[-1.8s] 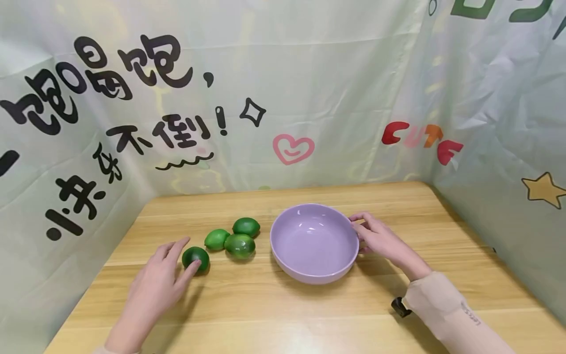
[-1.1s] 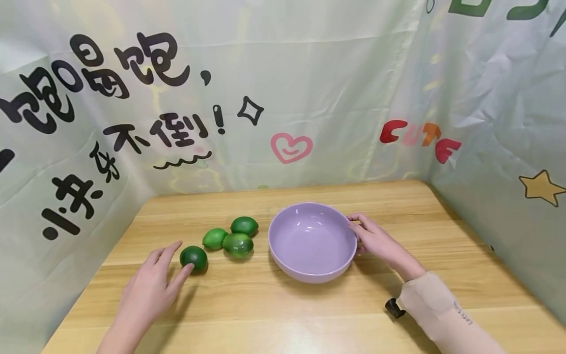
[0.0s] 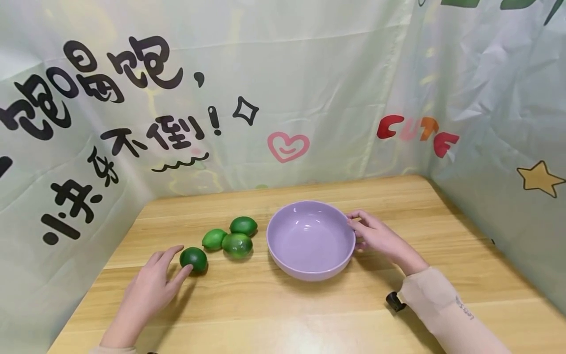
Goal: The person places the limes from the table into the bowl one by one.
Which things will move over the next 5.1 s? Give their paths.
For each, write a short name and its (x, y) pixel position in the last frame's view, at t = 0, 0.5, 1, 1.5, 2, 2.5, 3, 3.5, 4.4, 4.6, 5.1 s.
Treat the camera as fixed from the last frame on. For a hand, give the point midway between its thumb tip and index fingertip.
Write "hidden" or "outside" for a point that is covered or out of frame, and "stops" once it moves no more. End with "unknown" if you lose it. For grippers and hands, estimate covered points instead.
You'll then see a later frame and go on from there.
dark green lime: (194, 261) (194, 261) (195, 259) (196, 258) (197, 258) (195, 258) (194, 259) (192, 256) (215, 240) (218, 239) (228, 236)
left hand: (191, 256) (198, 256) (201, 256) (204, 256) (205, 255) (204, 258) (203, 259) (202, 257) (223, 241) (226, 241) (236, 238)

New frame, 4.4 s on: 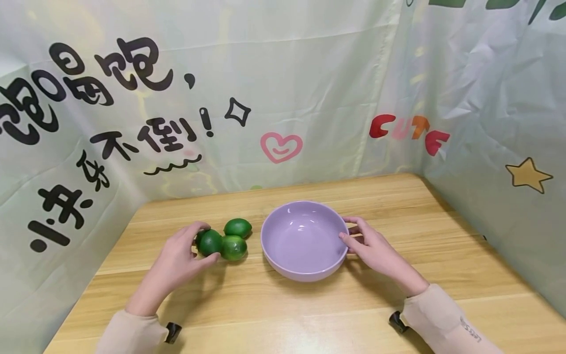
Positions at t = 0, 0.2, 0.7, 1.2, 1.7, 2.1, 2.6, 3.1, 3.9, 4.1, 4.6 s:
dark green lime: (209, 243) (212, 242) (221, 238) (234, 235) (243, 232) (249, 231) (261, 233) (274, 236) (291, 243) (293, 244) (296, 246)
left hand: (217, 244) (220, 243) (230, 240) (243, 236) (253, 234) (261, 234) (272, 237) (285, 238) (303, 246) (305, 247) (307, 251)

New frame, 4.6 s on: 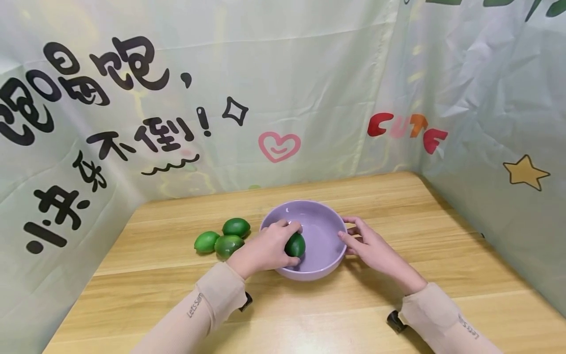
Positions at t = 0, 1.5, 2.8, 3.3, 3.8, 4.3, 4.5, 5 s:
left hand: (305, 250) (306, 248) (271, 234) (257, 238) (246, 241) (240, 244) stops

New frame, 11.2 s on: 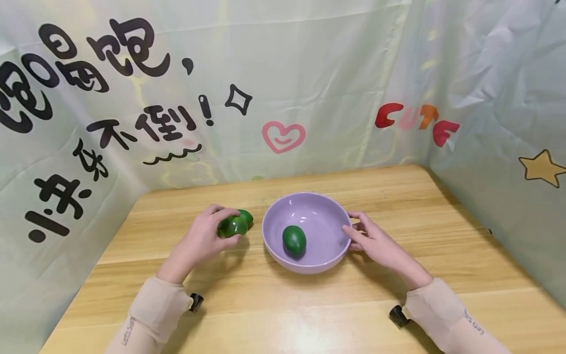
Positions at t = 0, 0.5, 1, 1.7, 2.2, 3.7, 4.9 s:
large glossy green lime: (233, 227) (242, 214) (258, 208) (277, 210) (284, 214) (299, 216) (302, 217)
left hand: (244, 226) (253, 214) (270, 209) (289, 212) (296, 215) (312, 218) (315, 218)

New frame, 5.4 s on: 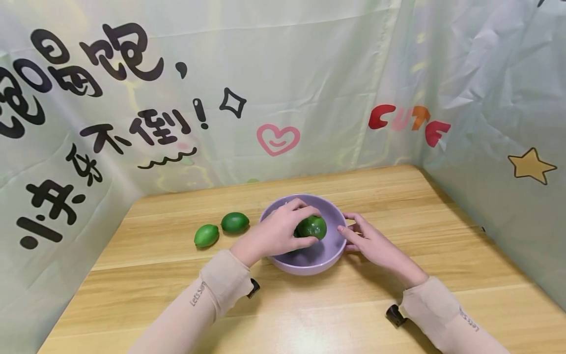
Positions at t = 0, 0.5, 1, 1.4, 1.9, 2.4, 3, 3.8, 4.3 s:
large glossy green lime: (312, 228) (316, 242) stops
left hand: (324, 230) (329, 245) (329, 250) (329, 253) (330, 252) (326, 249) (313, 242) (285, 227) (266, 220)

